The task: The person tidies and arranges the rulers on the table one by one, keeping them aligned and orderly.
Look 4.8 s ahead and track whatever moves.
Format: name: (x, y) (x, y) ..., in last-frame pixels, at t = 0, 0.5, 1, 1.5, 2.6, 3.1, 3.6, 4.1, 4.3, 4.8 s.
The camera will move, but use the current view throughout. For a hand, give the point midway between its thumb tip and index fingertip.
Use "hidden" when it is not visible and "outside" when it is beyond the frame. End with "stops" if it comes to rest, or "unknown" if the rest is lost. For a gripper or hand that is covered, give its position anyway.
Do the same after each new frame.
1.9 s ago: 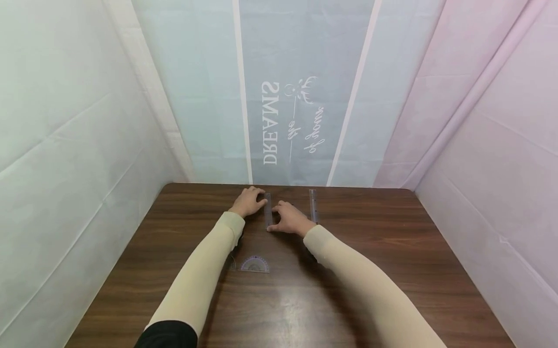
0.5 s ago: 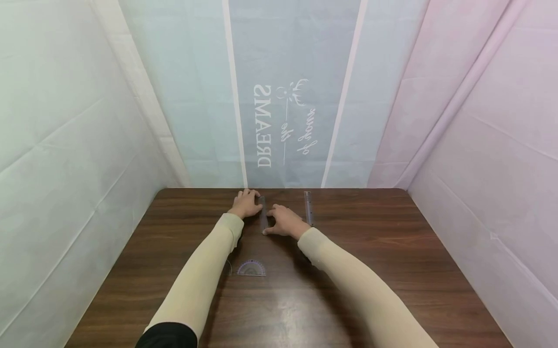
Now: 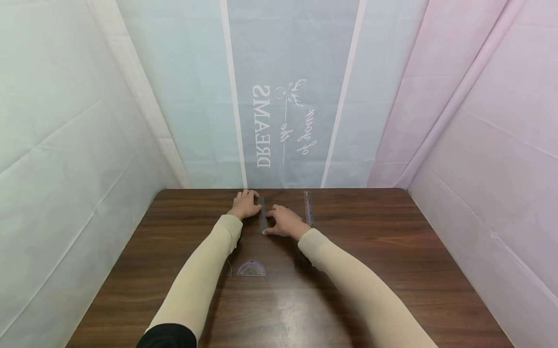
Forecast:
clear straight ruler: (263, 215) (263, 214) (262, 214) (260, 215) (269, 228) (275, 237) (277, 246) (275, 251) stops
left hand: (262, 201) (261, 201) (260, 200) (258, 199) (268, 211) (275, 219) (276, 228) (275, 233) stops
right hand: (267, 226) (267, 226) (267, 226) (266, 229) (276, 242) (283, 250) (284, 259) (281, 265) stops

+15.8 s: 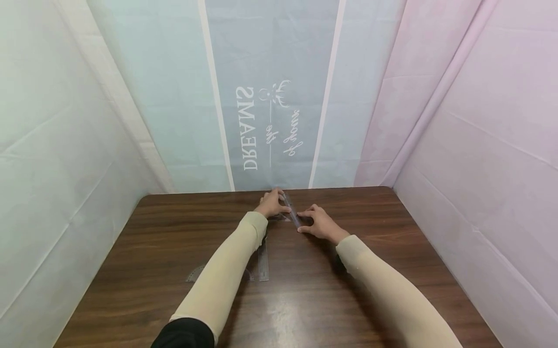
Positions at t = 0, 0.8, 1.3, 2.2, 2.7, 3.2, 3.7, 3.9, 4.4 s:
bluish transparent straight ruler: (292, 212) (292, 209) (289, 211) (283, 224) (282, 235) (281, 243) (279, 251) stops
left hand: (291, 202) (291, 197) (287, 198) (282, 210) (282, 219) (281, 227) (279, 237) stops
right hand: (301, 223) (301, 223) (298, 224) (291, 238) (290, 250) (290, 259) (285, 268) stops

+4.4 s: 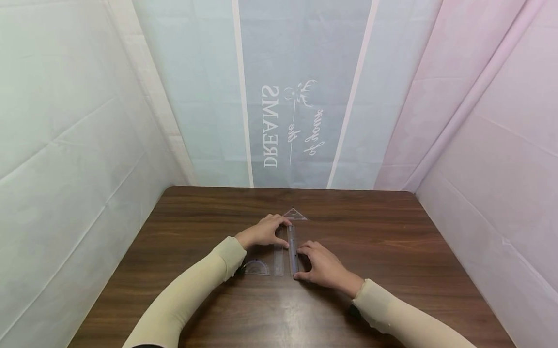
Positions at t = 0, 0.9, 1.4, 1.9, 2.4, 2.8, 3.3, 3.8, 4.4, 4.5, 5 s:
left hand: (294, 237) (293, 238) (293, 239) (294, 238) (294, 233) (290, 222) (290, 217) stops
right hand: (300, 267) (299, 268) (298, 268) (298, 268) (299, 262) (303, 238) (304, 222) stops

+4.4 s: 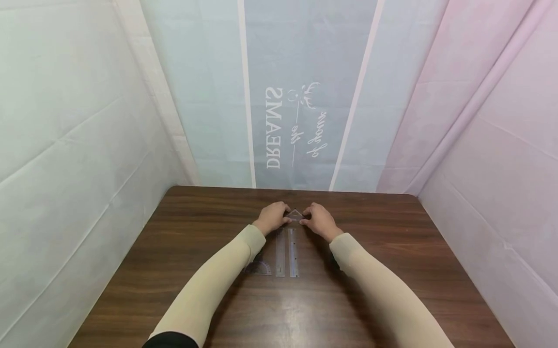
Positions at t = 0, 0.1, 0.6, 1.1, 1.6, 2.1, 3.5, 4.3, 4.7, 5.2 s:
clear triangular set square: (295, 217) (295, 216) (295, 217) (296, 216) (297, 216) (296, 216) (308, 242) (315, 253) (316, 258) (318, 260)
left hand: (295, 217) (295, 217) (295, 217) (295, 218) (295, 217) (296, 218) (309, 245) (316, 256) (318, 262) (319, 264)
right hand: (306, 220) (306, 220) (306, 220) (306, 221) (306, 222) (308, 222) (322, 248) (329, 260) (331, 265) (332, 268)

